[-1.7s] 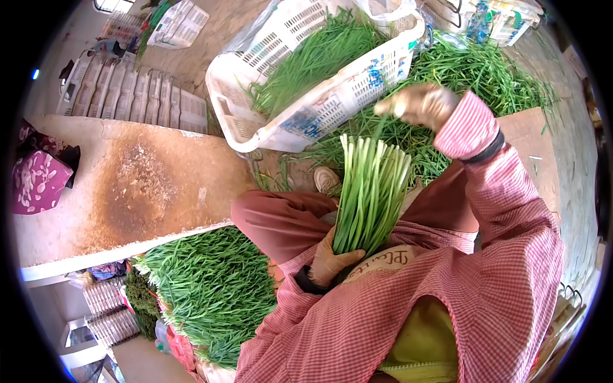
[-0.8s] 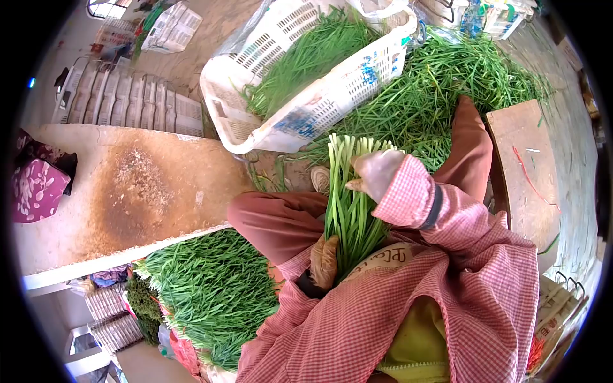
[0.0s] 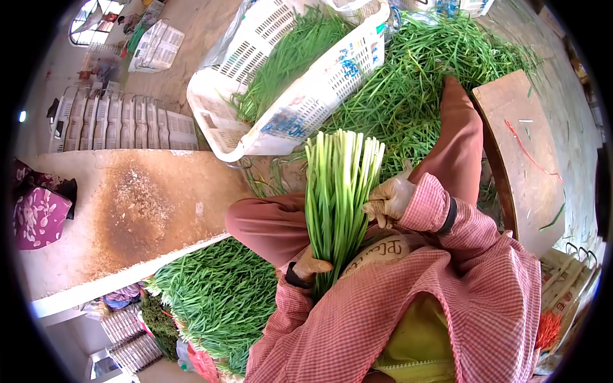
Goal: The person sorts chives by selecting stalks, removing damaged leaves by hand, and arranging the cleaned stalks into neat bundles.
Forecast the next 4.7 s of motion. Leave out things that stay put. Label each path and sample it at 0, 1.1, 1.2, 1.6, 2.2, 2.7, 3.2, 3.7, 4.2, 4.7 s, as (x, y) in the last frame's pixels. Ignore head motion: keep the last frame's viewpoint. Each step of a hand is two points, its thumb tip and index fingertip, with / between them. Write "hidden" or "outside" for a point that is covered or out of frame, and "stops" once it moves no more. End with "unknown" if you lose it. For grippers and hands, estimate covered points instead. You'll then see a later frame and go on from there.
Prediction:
bunch of green chives: (338, 206) (375, 191) (366, 187) (384, 152) (566, 196) (521, 169) (509, 164) (489, 153) (479, 158) (479, 158)
left hand: (328, 265)/(341, 228) (374, 264)/(384, 223) (368, 256)/(377, 218) (391, 210)/(390, 177) (529, 215)/(524, 183) (541, 141)/(547, 124) (464, 165)/(486, 165) (503, 103)/(481, 83) (461, 79)/(429, 50) (464, 104)/(460, 97)
right hand: (366, 206)/(374, 217) (414, 57)/(412, 76) (438, 71)/(428, 80) (364, 192)/(377, 154) (579, 195)/(559, 168) (530, 164)/(508, 147) (519, 156)/(499, 147) (494, 154)/(471, 141) (495, 143)/(466, 128) (491, 153)/(462, 136)

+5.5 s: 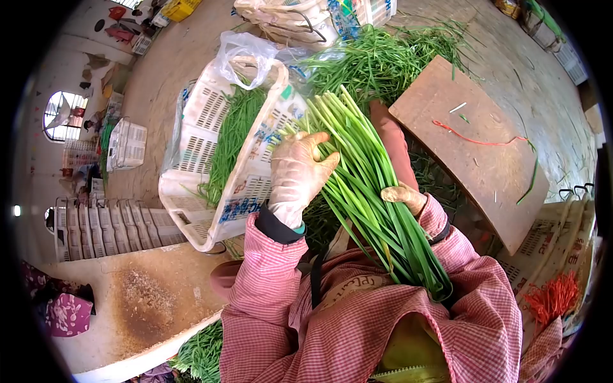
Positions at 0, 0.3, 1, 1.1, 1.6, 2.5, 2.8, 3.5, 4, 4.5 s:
bunch of green chives: (375, 196) (372, 197) (357, 197) (349, 199) (385, 183) (466, 161) hidden hidden hidden hidden
white plastic basket of chives: (230, 153) (230, 153) (230, 153) (230, 153) (230, 153) (229, 150) (230, 160) (221, 175) (213, 182) (207, 188)
left hand: (332, 154)/(323, 140) (334, 157)/(330, 150) (290, 217)/(281, 194) (331, 207)/(347, 190) (392, 185)/(389, 167) (178, 219)/(172, 218) (195, 232)/(187, 229) stops
right hand: (381, 193)/(359, 186) (377, 197)/(357, 189) (365, 202)/(352, 188) (348, 217)/(344, 184) (372, 214)/(390, 159) (432, 76)/(439, 46) (208, 148)/(196, 138) (234, 187)/(234, 187) (239, 212)/(227, 201) (236, 217)/(235, 211)

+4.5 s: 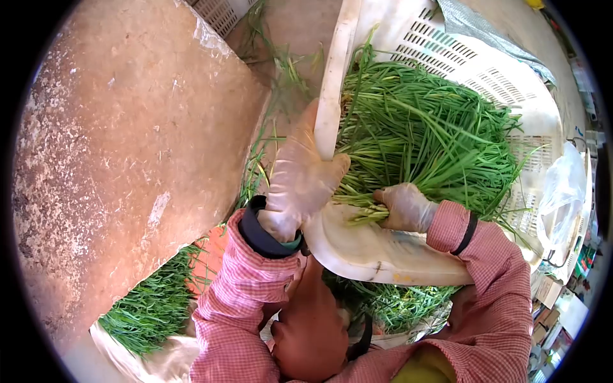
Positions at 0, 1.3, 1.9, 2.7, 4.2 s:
bunch of green chives: (445, 177) (463, 148) (500, 182) hidden outside
white plastic basket of chives: (431, 144) (463, 143) (517, 276) stops
left hand: (340, 157)/(333, 108) (348, 161)/(330, 101) (427, 132)/(420, 131) unknown
right hand: (382, 223)/(383, 201) (413, 138)/(410, 123) (461, 224)/(461, 196) unknown

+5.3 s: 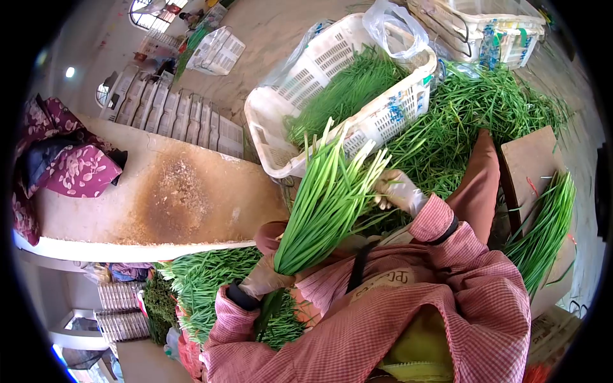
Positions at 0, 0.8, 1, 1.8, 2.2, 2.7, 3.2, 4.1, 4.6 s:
bunch of green chives: (311, 225) (300, 218) (283, 216) (282, 229) (287, 225) (297, 238) (294, 235) (297, 232) (311, 214)
left hand: (297, 282)/(302, 265) (264, 249)/(271, 219) (241, 240)/(252, 212) (256, 242)/(261, 210) (260, 235)/(264, 204) (265, 266)/(274, 246) (275, 275)/(281, 258) (273, 275)/(281, 257) (293, 255)/(289, 233)
right hand: (374, 180)/(372, 186) (380, 167)/(376, 163) (426, 142)/(423, 141) (324, 199)/(324, 188) (325, 202)/(317, 188) (427, 136)/(423, 135) (417, 160)/(415, 149) (422, 168)/(423, 168) (348, 199)/(328, 219)

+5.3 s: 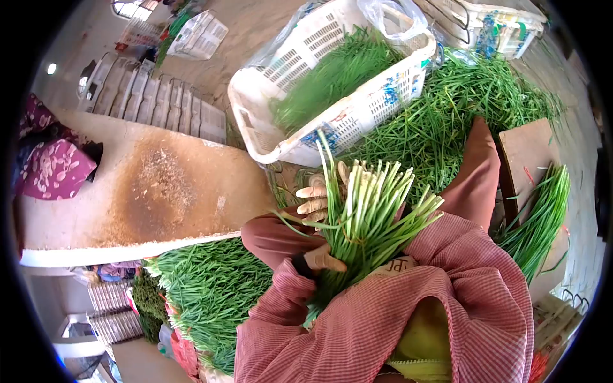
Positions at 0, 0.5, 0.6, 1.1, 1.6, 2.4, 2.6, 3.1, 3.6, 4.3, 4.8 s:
bunch of green chives: (356, 239) (367, 242) (362, 246) (350, 246) (349, 246) (348, 248) (344, 253) (352, 243) (345, 236) (346, 229) (349, 223)
left hand: (342, 266)/(347, 230) (360, 274)/(366, 255) (360, 273)/(363, 253) (358, 262)/(353, 246) (340, 261)/(354, 248) (341, 264)/(354, 251) (339, 265)/(352, 253) (334, 270)/(352, 247) (341, 272)/(348, 240) (345, 246)/(355, 219) (337, 211)/(333, 198)
right hand: (342, 169)/(305, 192) (396, 102)/(385, 112) (443, 69)/(433, 74) (355, 226)/(360, 207) (436, 98)/(437, 84) (363, 199)/(364, 195) (353, 223)/(352, 209) (444, 102)/(446, 100) (370, 195)/(356, 179) (341, 190)/(331, 171) (336, 188)/(335, 162)

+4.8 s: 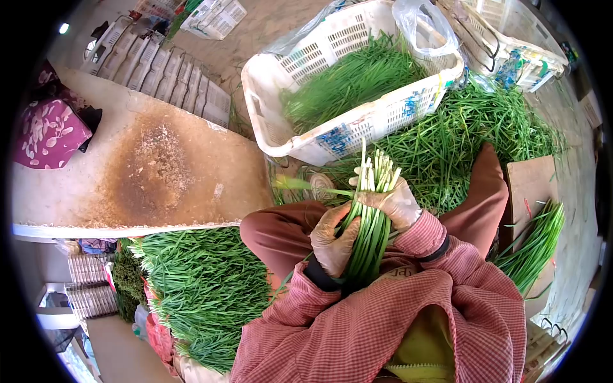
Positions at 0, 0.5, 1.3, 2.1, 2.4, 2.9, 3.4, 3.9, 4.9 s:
bunch of green chives: (367, 235) (371, 241) (373, 231) (378, 235) (364, 231) (354, 234) (364, 248) (364, 253) (485, 77)
left hand: (356, 220)/(353, 206) (350, 230)/(355, 225) (378, 249)/(396, 214) (381, 248)/(398, 222) (372, 241)/(384, 209) (341, 232)/(375, 212) (353, 247)/(373, 217) (371, 237)/(382, 219) (373, 309)/(398, 287)
right hand: (360, 198)/(359, 169) (377, 204)/(360, 172) (394, 127)/(384, 133) (410, 218)/(408, 217) (468, 141)/(478, 125) (454, 161)/(453, 160) (394, 159)/(366, 152) (383, 211)/(363, 169) unknown

